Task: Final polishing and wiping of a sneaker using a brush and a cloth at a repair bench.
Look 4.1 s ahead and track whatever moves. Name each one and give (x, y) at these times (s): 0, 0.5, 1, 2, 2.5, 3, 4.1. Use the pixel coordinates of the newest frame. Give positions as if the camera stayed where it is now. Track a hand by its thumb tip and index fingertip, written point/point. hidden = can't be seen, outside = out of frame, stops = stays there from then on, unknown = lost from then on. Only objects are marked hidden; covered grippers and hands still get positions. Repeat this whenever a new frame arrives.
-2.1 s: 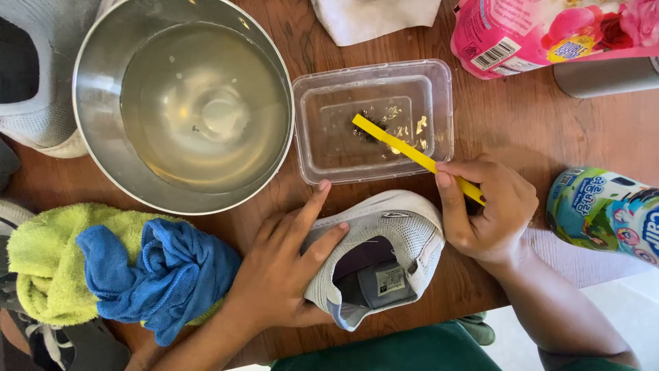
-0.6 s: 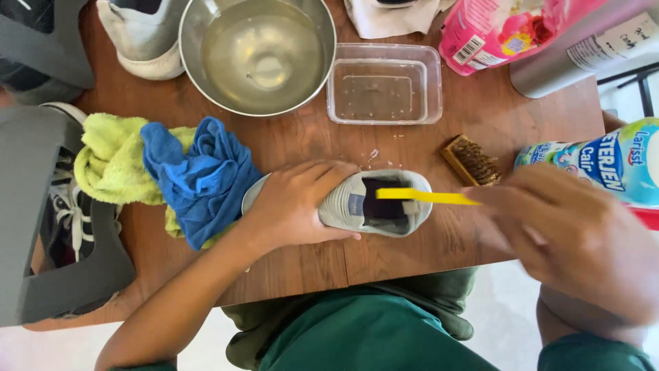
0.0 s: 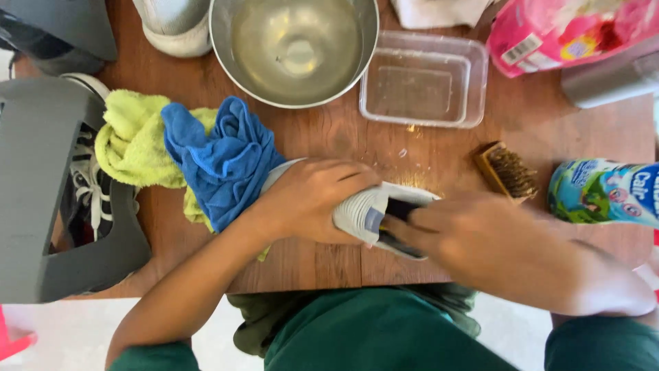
light grey knit sneaker: (352, 208) (354, 211) (355, 213) (367, 207) (370, 204) (369, 201) (370, 208)
yellow long-handled brush: (384, 226) hidden hidden (408, 224) (401, 224) (408, 214) (428, 242)
left hand: (375, 249)/(380, 183) (371, 242)/(383, 184) (370, 247)/(385, 185) (397, 228)/(387, 180) (402, 230)/(390, 179) (402, 233)/(391, 177) (391, 226)/(389, 182)
right hand: (439, 238)/(385, 225) (431, 250)/(387, 239) (405, 260)/(397, 265) (419, 246)/(418, 232) (421, 251)/(419, 240) (427, 221)/(436, 235) (453, 270)/(437, 235)

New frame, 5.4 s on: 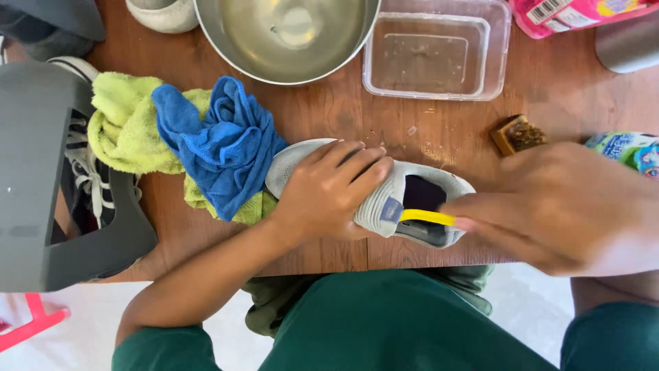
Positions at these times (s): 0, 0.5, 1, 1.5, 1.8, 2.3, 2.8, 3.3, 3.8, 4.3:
yellow long-handled brush: (432, 217) (429, 198) (421, 206) (421, 208) (430, 206) (417, 209) (436, 195) (426, 182) (425, 212) (412, 198)
left hand: (400, 227)/(387, 164) (401, 271)/(409, 170) (397, 231)/(406, 172) (398, 232)/(404, 170) (399, 231)/(406, 171) (403, 239)/(410, 176) (406, 251)/(401, 171) (398, 242)/(401, 168) (392, 247)/(409, 165) (395, 247)/(393, 167)
right hand: (470, 232)/(447, 214) (446, 199)/(464, 216) (437, 209)/(452, 223) (433, 210)/(456, 221) (458, 215)/(476, 226) (434, 214)/(449, 223) (449, 212)/(411, 182) (456, 187)/(449, 175) (458, 220)/(455, 213) (439, 208)/(429, 201)

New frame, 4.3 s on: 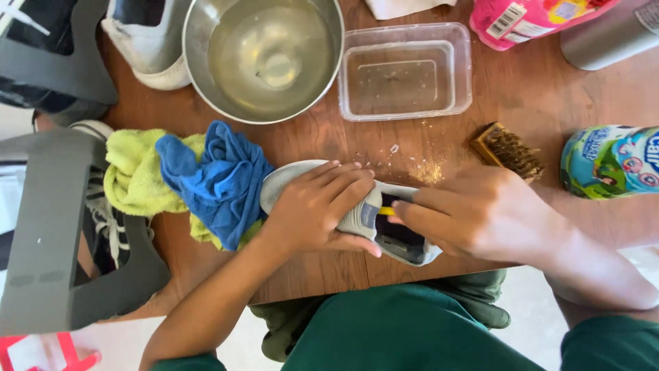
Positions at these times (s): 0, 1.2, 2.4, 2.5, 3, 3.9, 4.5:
light grey knit sneaker: (352, 211) (354, 211) (384, 172) (384, 170) (386, 171) (389, 168) (378, 190)
yellow long-handled brush: (387, 211) (405, 203) (436, 80) (437, 81) (433, 78) (464, 74) (561, 195)
left hand: (383, 259)/(372, 184) (390, 267)/(376, 178) (403, 195)/(382, 139) (406, 194)/(382, 138) (399, 189)/(381, 139) (411, 192)/(382, 142) (384, 223)/(384, 156)
right hand: (412, 218)/(403, 212) (420, 209)/(453, 210) (445, 89)/(436, 87) (443, 88)/(437, 90) (438, 81)/(430, 92) (497, 91)/(493, 80) outside/(643, 197)

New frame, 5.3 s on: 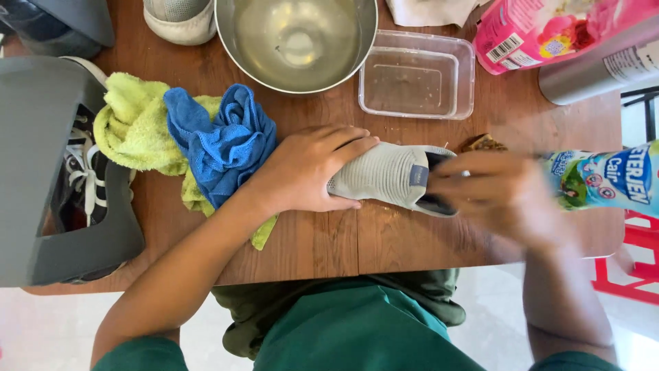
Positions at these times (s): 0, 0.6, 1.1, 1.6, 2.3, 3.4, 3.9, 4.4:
yellow long-handled brush: hidden hidden (425, 179) hidden hidden (431, 194) (430, 186) (428, 177)
left hand: (356, 209)/(375, 142) (360, 204)/(371, 137) (359, 209)/(369, 134) (360, 214)/(366, 131) (355, 208)/(358, 131) (368, 216)/(371, 134) stops
right hand: (445, 188)/(432, 186) (412, 181)/(444, 190) (440, 188)/(426, 174) (431, 179)/(430, 191) (440, 201)/(425, 189) (463, 208)/(429, 192) (432, 200)/(431, 202) (436, 176)/(442, 195)

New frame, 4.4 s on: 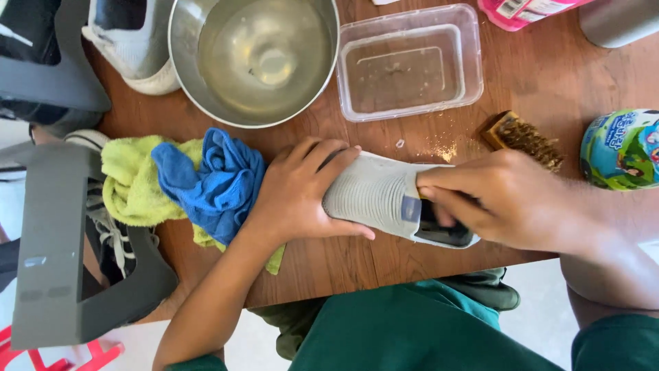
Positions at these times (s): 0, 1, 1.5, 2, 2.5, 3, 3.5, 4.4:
yellow long-handled brush: (422, 196) (430, 185) (433, 184) (435, 184) (433, 182) (434, 178) (434, 174) (437, 159)
left hand: (373, 240)/(357, 154) (372, 236)/(349, 160) (364, 240)/(343, 153) (369, 239)/(356, 155) (369, 238)/(351, 155) (374, 239)/(353, 158) (375, 233)/(355, 159) (374, 221)/(355, 151)
right hand: (430, 195)/(442, 214) (431, 174)/(457, 180) (408, 222)/(428, 224) (452, 191)/(469, 181) (421, 184)/(442, 184) (398, 193)/(419, 193) (439, 184)/(446, 160) (452, 164)/(477, 141)

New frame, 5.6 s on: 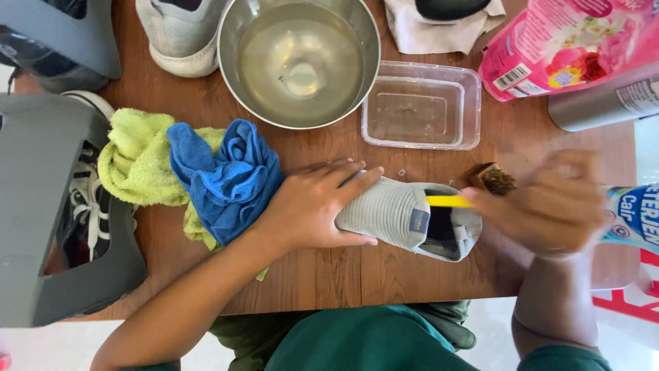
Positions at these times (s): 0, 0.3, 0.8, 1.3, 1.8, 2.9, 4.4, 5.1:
yellow long-handled brush: (446, 201) (445, 201) (431, 199) (431, 208) (442, 219) hidden (455, 201) (449, 197)
left hand: (375, 245)/(379, 172) (374, 245)/(376, 175) (373, 245)/(370, 175) (358, 194)/(369, 176) (367, 242)/(369, 177) (369, 254)/(372, 171) (393, 233)/(412, 188) (392, 233)/(416, 201)
right hand: (461, 189)/(506, 218) (468, 183)/(501, 214) (441, 217)/(438, 204) (426, 213)/(416, 192) (457, 228)/(438, 210) (434, 232)/(427, 230) (528, 217)/(496, 192) (521, 198)/(482, 196)

